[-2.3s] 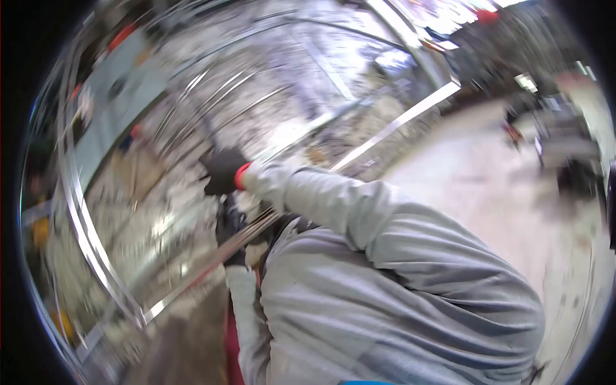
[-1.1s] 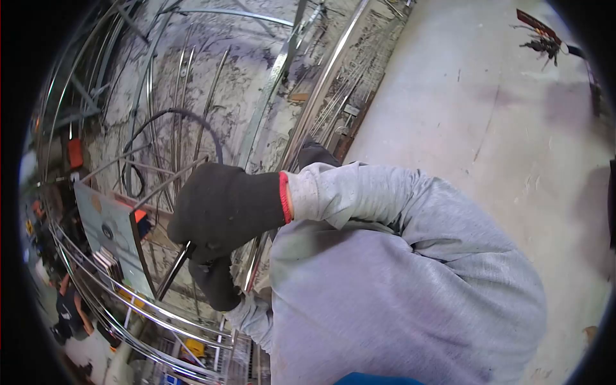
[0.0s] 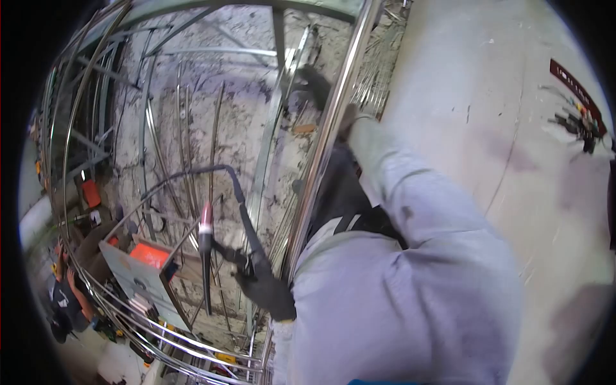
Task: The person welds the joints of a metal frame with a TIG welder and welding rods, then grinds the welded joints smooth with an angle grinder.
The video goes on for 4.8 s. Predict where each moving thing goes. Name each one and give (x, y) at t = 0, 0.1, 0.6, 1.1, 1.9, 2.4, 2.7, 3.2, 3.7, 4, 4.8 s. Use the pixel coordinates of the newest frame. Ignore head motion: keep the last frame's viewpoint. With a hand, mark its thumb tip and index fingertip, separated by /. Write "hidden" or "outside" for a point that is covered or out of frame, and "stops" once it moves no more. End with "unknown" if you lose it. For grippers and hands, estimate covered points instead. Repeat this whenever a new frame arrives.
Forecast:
TIG welding torch with pink nozzle: (229, 254) (232, 255) (230, 255) (231, 258) (223, 247) (212, 193) (219, 157) (231, 139) (191, 168) (138, 32) (130, 52)
wire grid rack: (375, 75) (375, 75) (375, 75) (362, 86) outside outside outside outside outside hidden hidden
left hand: (253, 258)/(250, 259) (253, 253)/(248, 258) (250, 252)/(249, 263) (252, 251)/(249, 262) (243, 231)/(240, 244) (249, 160)/(246, 188) (259, 124)/(253, 166) (264, 119)/(265, 148) (221, 135)/(224, 138) (156, 26)/(170, 18) (137, 44)/(155, 38)
right hand: (317, 84)/(308, 83) (279, 69)/(285, 64) (278, 66)/(297, 61) (360, 48)/(361, 49) outside outside outside (410, 13)/(412, 9) outside outside unknown

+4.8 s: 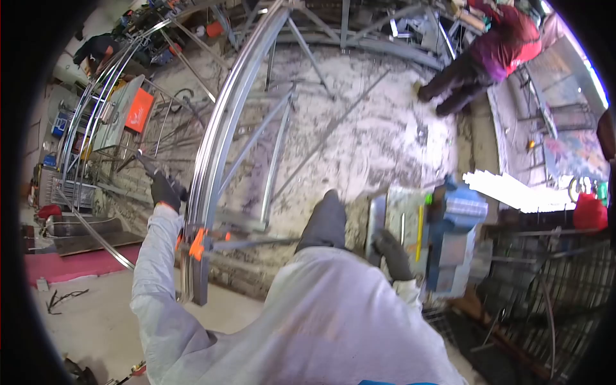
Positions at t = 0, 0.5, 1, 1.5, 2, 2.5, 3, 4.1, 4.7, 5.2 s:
TIG welding torch with pink nozzle: (150, 170) (169, 158) (185, 125) (201, 97) (218, 73) outside outside outside (248, 22) outside
left hand: (158, 169)/(164, 178) (170, 166)/(176, 172) (184, 123)/(186, 126) (199, 86)/(197, 85) (188, 94)/(192, 97) (206, 2)/(204, 9) outside outside/(216, 2) (235, 6)/(233, 10) outside
right hand: (380, 240)/(380, 230) (400, 152)/(395, 147) (368, 69)/(363, 68) (231, 15)/(227, 17) (214, 48)/(219, 53) outside outside outside (283, 28)/(282, 30) outside

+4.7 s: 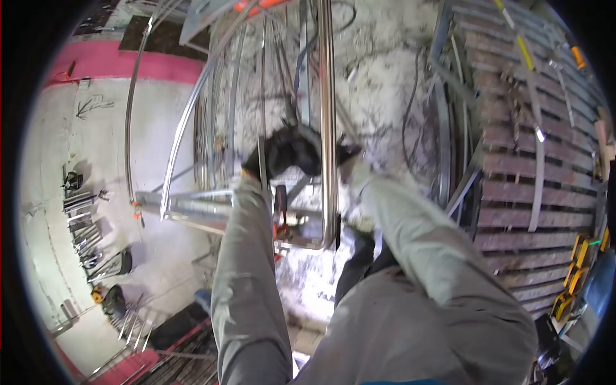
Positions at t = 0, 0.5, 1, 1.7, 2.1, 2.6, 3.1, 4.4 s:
TIG welding torch with pink nozzle: (296, 149) (411, 204) (292, 258) (293, 278) (294, 270) stops
left hand: (276, 128)/(280, 123) (217, 235)/(220, 216) (296, 313)/(291, 289) (289, 310)/(292, 295) (293, 297)/(280, 272) (295, 300)/(283, 274) (294, 299)/(286, 277) (286, 295)/(284, 276)
right hand: (358, 184)/(361, 181) (432, 174)/(412, 180) (325, 290)/(313, 272) (301, 280)/(293, 267) (298, 261)/(291, 253) (297, 262)/(292, 265) (297, 263)/(290, 262) (303, 266)/(291, 257)

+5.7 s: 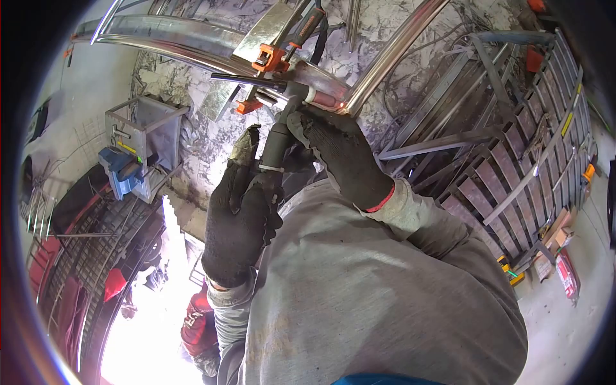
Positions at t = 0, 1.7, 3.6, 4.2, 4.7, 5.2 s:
TIG welding torch with pink nozzle: (279, 137) (283, 144) (287, 147) (274, 149) (181, 184) (245, 202)
left hand: (262, 177)/(253, 143) (270, 187)/(255, 147) (276, 192)/(267, 157) (270, 194)/(239, 149) (183, 196)/(190, 182) (256, 207)/(259, 192)
right hand: (307, 123)/(284, 120) (334, 133)/(310, 127) (306, 134)/(290, 131) (330, 147)/(311, 145) (442, 160)/(444, 150) (481, 112)/(475, 104)

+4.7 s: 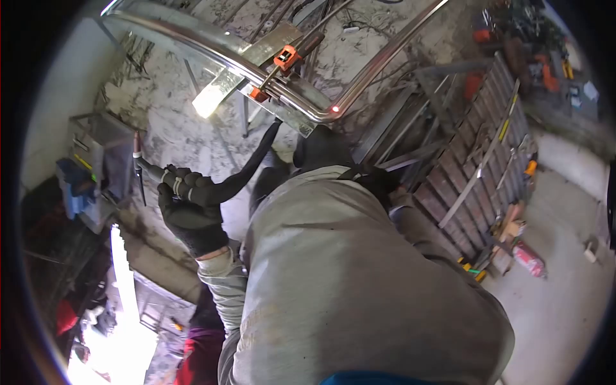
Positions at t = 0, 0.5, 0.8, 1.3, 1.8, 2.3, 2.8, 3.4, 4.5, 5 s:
TIG welding torch with pink nozzle: (159, 174) (219, 207) (234, 203) (311, 177) (394, 119) (386, 107) stops
left hand: (158, 188)/(169, 173) (230, 212)/(233, 198) (249, 211)/(248, 196) (335, 182)/(324, 157) (410, 117)/(400, 99) (398, 100)/(394, 82) stops
right hand: (391, 183)/(391, 173) (426, 131)/(420, 125) (428, 62)/(422, 63) (388, 32)/(360, 37) (404, 108)/(386, 120) (394, 102)/(388, 115) stops

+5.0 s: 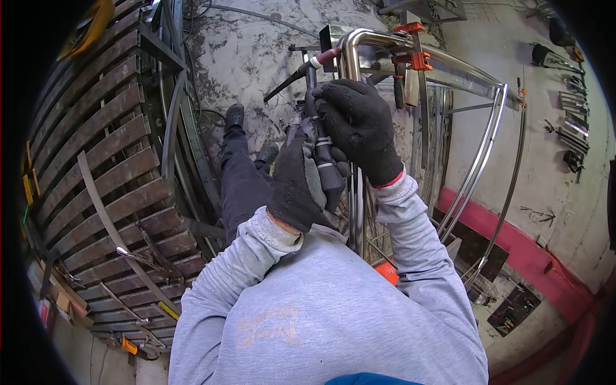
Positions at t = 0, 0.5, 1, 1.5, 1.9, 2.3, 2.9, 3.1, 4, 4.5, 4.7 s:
left hand: (301, 129)/(323, 134) (304, 131)/(323, 135) (304, 139)/(327, 140) (299, 132)/(323, 134) (308, 135)/(326, 137) (304, 131)/(325, 133) (307, 130)/(322, 134) (325, 145)/(325, 130) (311, 130)/(318, 128) (321, 159)/(317, 133) (309, 125)/(318, 117)

